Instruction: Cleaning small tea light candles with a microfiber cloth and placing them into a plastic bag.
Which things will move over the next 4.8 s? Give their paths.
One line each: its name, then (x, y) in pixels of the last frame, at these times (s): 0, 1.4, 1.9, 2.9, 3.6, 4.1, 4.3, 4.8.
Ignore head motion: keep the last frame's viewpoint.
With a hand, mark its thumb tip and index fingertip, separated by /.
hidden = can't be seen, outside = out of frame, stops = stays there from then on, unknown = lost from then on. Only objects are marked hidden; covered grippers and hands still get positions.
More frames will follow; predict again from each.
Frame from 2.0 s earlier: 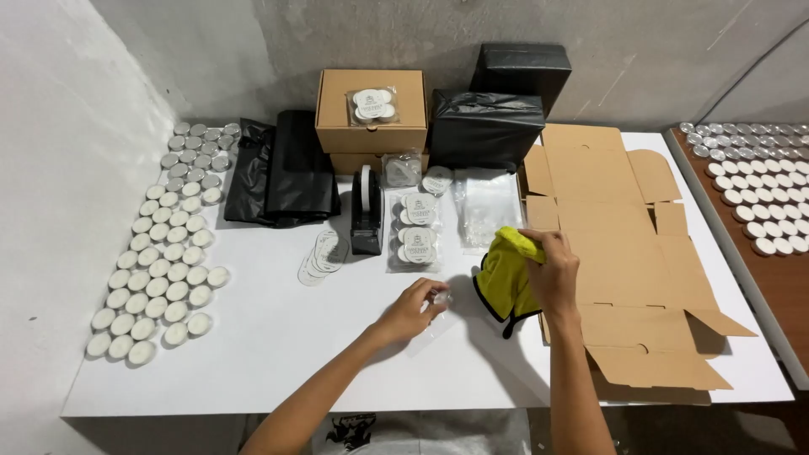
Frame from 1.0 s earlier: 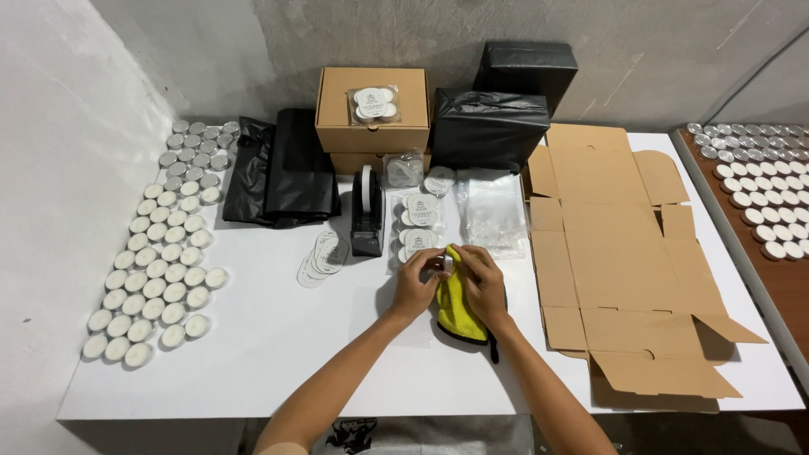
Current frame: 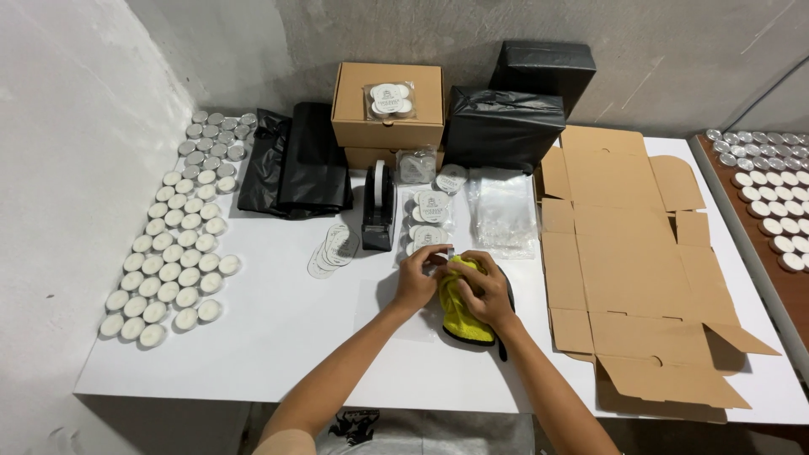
right hand: (458, 276)/(450, 262) (471, 259)/(464, 253) (469, 264)/(461, 258) (467, 267)/(466, 248) (462, 265)/(457, 244) (464, 266)/(457, 256) stops

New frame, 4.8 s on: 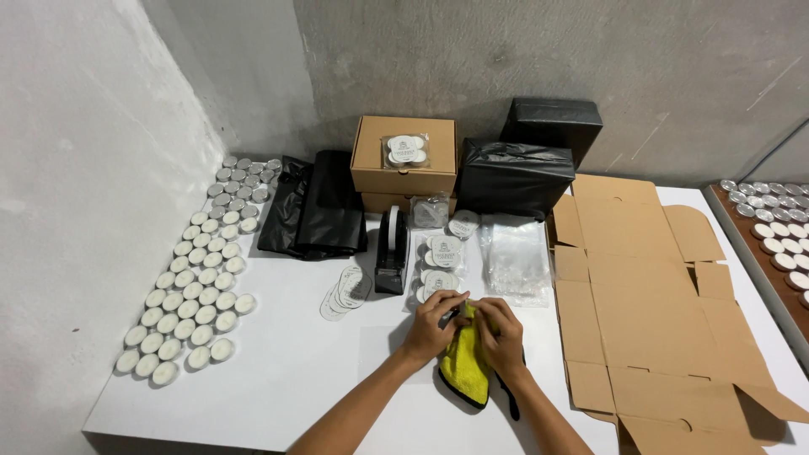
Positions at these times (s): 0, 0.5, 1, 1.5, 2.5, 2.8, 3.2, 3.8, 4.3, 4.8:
right hand: (480, 308)/(470, 303) (469, 325)/(463, 316) (468, 325)/(463, 325) (478, 309)/(475, 298) (479, 309)/(476, 298) (477, 309)/(471, 304) (472, 317)/(468, 306) (482, 308)/(475, 300) (480, 313)/(471, 305) (473, 315)/(474, 300)

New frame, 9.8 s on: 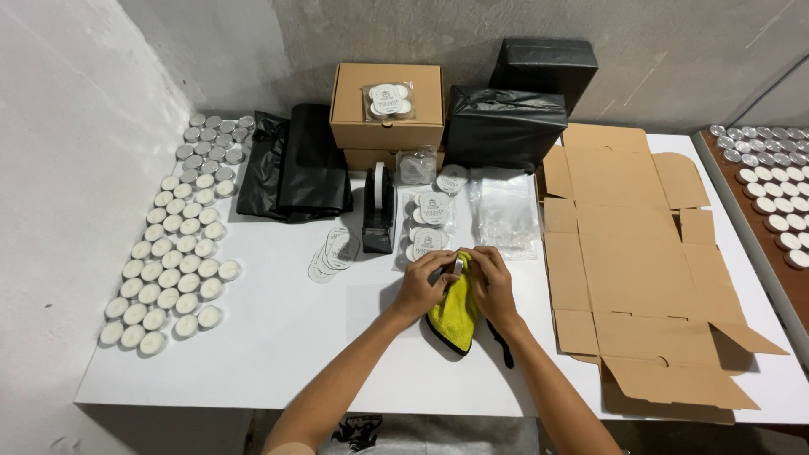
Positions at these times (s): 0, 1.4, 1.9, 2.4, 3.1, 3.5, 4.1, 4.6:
right hand: (475, 260)/(462, 249) (472, 261)/(466, 251) (465, 274)/(456, 266) (463, 273)/(464, 259) (467, 270)/(472, 261) (464, 272)/(466, 263) stops

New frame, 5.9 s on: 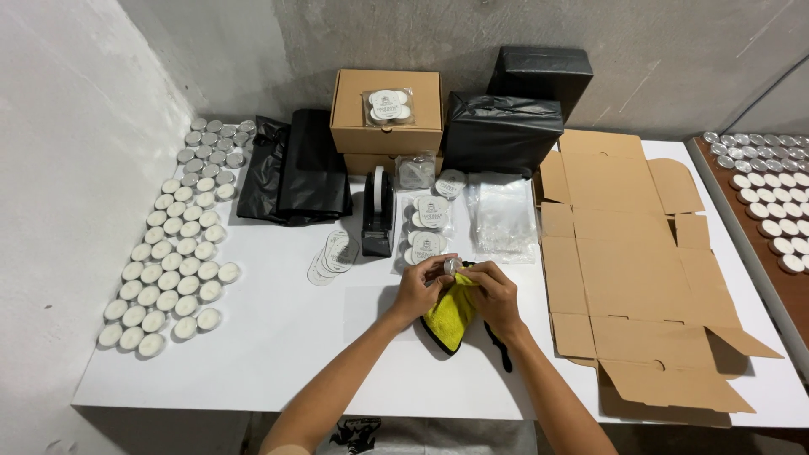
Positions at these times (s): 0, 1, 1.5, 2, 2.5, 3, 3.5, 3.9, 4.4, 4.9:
right hand: (466, 277)/(461, 271) (467, 266)/(460, 252) (470, 267)/(459, 259) (456, 279)/(453, 273) (466, 277)/(469, 252) (459, 281)/(462, 254) (459, 281)/(465, 252) (467, 268)/(473, 245) (454, 287)/(462, 254) (468, 271)/(473, 258)

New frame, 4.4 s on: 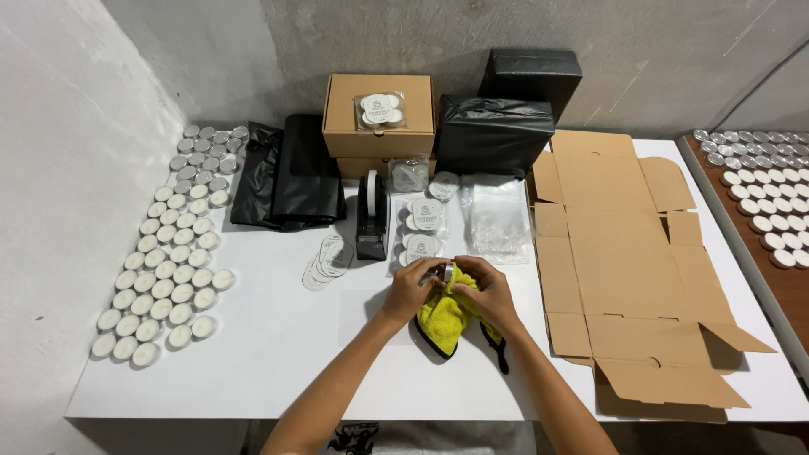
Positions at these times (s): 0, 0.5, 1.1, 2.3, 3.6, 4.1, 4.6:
left hand: (440, 272)/(448, 257) (456, 279)/(454, 262) (446, 274)/(449, 261) (445, 274)/(445, 259) (451, 284)/(450, 263) (447, 273)/(447, 255) (453, 278)/(450, 259)
right hand: (450, 289)/(456, 256) (463, 273)/(468, 260) (455, 278)/(451, 270) (449, 281)/(445, 278) (462, 269)/(455, 265) (458, 277)/(453, 268) (462, 268)/(455, 261)

